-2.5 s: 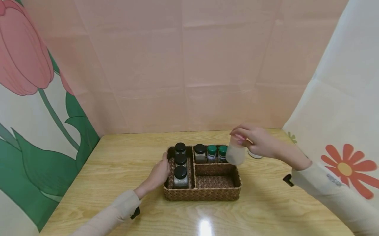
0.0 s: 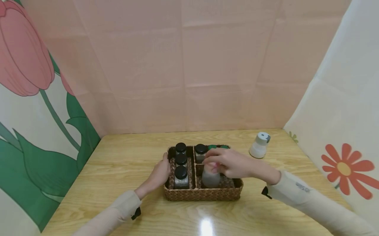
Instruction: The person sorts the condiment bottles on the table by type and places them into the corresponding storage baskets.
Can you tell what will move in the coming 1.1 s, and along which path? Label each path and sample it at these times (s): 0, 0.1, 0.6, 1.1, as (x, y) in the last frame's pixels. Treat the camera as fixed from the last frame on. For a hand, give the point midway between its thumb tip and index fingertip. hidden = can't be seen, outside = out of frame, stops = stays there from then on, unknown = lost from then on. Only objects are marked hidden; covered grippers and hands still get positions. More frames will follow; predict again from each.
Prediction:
right hand: (220, 164) (220, 165) (216, 169) (214, 173)

